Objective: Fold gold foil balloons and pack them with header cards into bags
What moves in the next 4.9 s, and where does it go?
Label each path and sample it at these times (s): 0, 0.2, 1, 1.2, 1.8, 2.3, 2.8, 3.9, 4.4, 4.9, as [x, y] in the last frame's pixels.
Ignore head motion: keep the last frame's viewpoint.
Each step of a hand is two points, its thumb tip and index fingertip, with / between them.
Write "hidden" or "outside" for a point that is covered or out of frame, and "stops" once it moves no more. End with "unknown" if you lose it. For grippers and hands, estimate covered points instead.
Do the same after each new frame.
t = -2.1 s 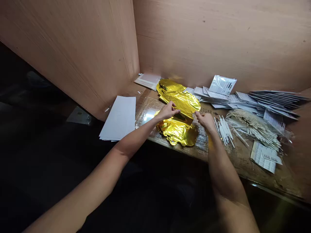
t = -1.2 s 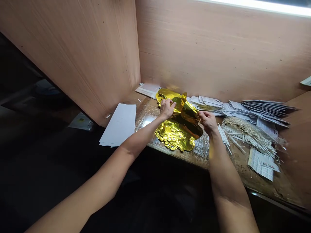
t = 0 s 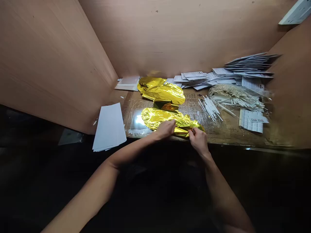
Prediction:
gold foil balloon: [185, 126] [188, 129] [182, 134] [179, 135] [181, 148] [174, 143] [166, 145] [170, 149] hidden hidden
white printed header card: [110, 127] [110, 127] [110, 127] [110, 127] [110, 127] [110, 127] [110, 127] [170, 145] [175, 144] [171, 130]
left hand: [176, 128]/[176, 127] [182, 142]/[186, 137] [181, 134]/[179, 137] [180, 139]/[180, 138] [176, 146]/[176, 143] [174, 145]/[176, 141] [152, 137]/[158, 135] [161, 132]/[161, 135] [173, 129]/[168, 132] [170, 123]/[169, 119]
right hand: [190, 131]/[189, 134] [194, 134]/[194, 130] [186, 135]/[183, 138] [182, 142]/[182, 145] [185, 137]/[184, 137] [177, 141]/[177, 137] [167, 147]/[172, 150] [169, 144]/[178, 148] [179, 137]/[179, 136] [198, 99]/[202, 102]

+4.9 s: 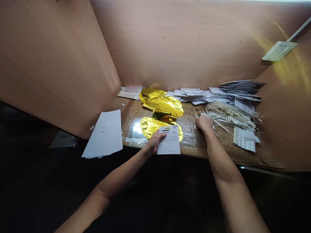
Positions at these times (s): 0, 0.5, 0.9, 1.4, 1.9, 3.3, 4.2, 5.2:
white printed header card: [169, 140] [165, 140] [166, 149] [172, 151] [164, 145] [165, 160] [170, 151] [182, 148]
clear plastic bag: hidden [133, 132] [133, 132] [130, 131] [141, 153] [159, 146] [163, 137] [182, 148]
left hand: [168, 134]/[167, 130] [162, 133]/[162, 129] [166, 141]/[164, 136] [130, 125]/[125, 126] [158, 151]/[158, 146] [165, 143]/[162, 140] [168, 139]/[169, 139] [181, 164]/[186, 154]
right hand: [196, 113]/[199, 116] [174, 135]/[177, 142] [174, 142]/[171, 144] [176, 150]/[175, 147] [168, 139]/[165, 137] [169, 155]/[176, 143] [172, 158]/[170, 162] [181, 161]/[181, 163]

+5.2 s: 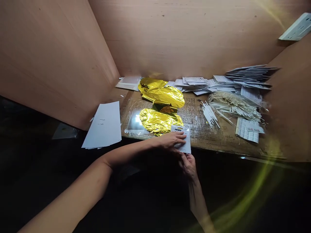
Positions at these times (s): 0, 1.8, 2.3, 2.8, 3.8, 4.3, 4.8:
gold foil balloon: [160, 122] [160, 122] [160, 122] [160, 122] [160, 122] [162, 123] [160, 92]
white printed header card: [181, 139] [194, 131] hidden hidden [208, 89] hidden hidden
clear plastic bag: [181, 139] [194, 132] hidden hidden [208, 89] hidden hidden
left hand: [180, 155]/[186, 145] [191, 140]/[189, 138] unknown

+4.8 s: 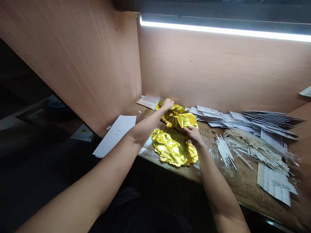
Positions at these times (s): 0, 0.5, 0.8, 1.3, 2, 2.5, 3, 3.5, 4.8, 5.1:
gold foil balloon: [179, 118] [185, 118] [200, 109] [191, 160] [203, 167] [206, 172] [200, 168] [193, 202] [164, 175] [167, 176]
left hand: [175, 106]/[175, 107] [191, 108]/[194, 108] [202, 95]/[200, 98] [180, 179]/[186, 179] [192, 163]/[190, 161] [191, 174]/[195, 176] [202, 178]/[196, 182] [187, 180]/[188, 183] unknown
right hand: [181, 126]/[185, 131] [192, 105]/[200, 104] [221, 94]/[226, 98] [196, 188]/[196, 183] [205, 175]/[203, 176] [203, 183]/[203, 178] [200, 172]/[207, 181] [194, 183]/[193, 183] [170, 176]/[172, 178] [173, 179]/[172, 178]

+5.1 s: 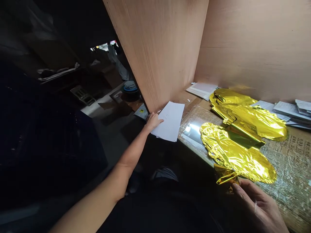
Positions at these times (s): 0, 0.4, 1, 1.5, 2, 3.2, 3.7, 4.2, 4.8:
gold foil balloon: [226, 177] [213, 165] [215, 167] [223, 167] [238, 206] hidden hidden hidden hidden
white printed header card: [169, 121] [170, 121] [175, 114] [226, 145] [229, 187] [237, 165] [239, 176] [230, 180] [213, 190]
clear plastic bag: hidden hidden hidden hidden hidden [198, 131] [198, 131] [197, 133] [205, 141]
left hand: [163, 119]/[159, 115] [162, 118]/[160, 118] [174, 118]/[173, 116] [230, 160]/[225, 151] [235, 170]/[216, 169] [238, 154]/[237, 153] [248, 165]/[239, 159] [199, 132]/[193, 125] [214, 134]/[207, 133]
right hand: [233, 184]/[229, 182] [220, 172]/[218, 170] [222, 171]/[219, 172] [233, 164]/[235, 167] [247, 187]/[241, 190] outside [260, 183]/[261, 195] [238, 184]/[231, 177] [225, 186]/[214, 180]

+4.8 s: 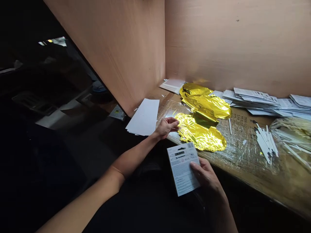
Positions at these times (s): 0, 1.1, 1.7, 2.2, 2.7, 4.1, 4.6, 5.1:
white printed header card: [184, 168] [196, 154] [206, 154] [228, 162] [232, 174] [236, 168] [236, 167] [237, 156]
clear plastic bag: [175, 129] [198, 130] [207, 150] [231, 159] [234, 174] [238, 168] [238, 167] [238, 158]
left hand: [181, 122]/[177, 122] [194, 135]/[193, 139] [208, 152]/[209, 152] [216, 171]/[224, 159] [217, 186]/[227, 176] [227, 183]/[233, 173] [232, 182]/[240, 182] [235, 172]/[237, 167]
right hand: [191, 162]/[185, 160] [200, 161]/[196, 163] [205, 160]/[206, 158] [223, 172]/[222, 175] [227, 179]/[224, 173] [232, 183]/[225, 181] [231, 182]/[224, 177] [241, 180]/[234, 185]

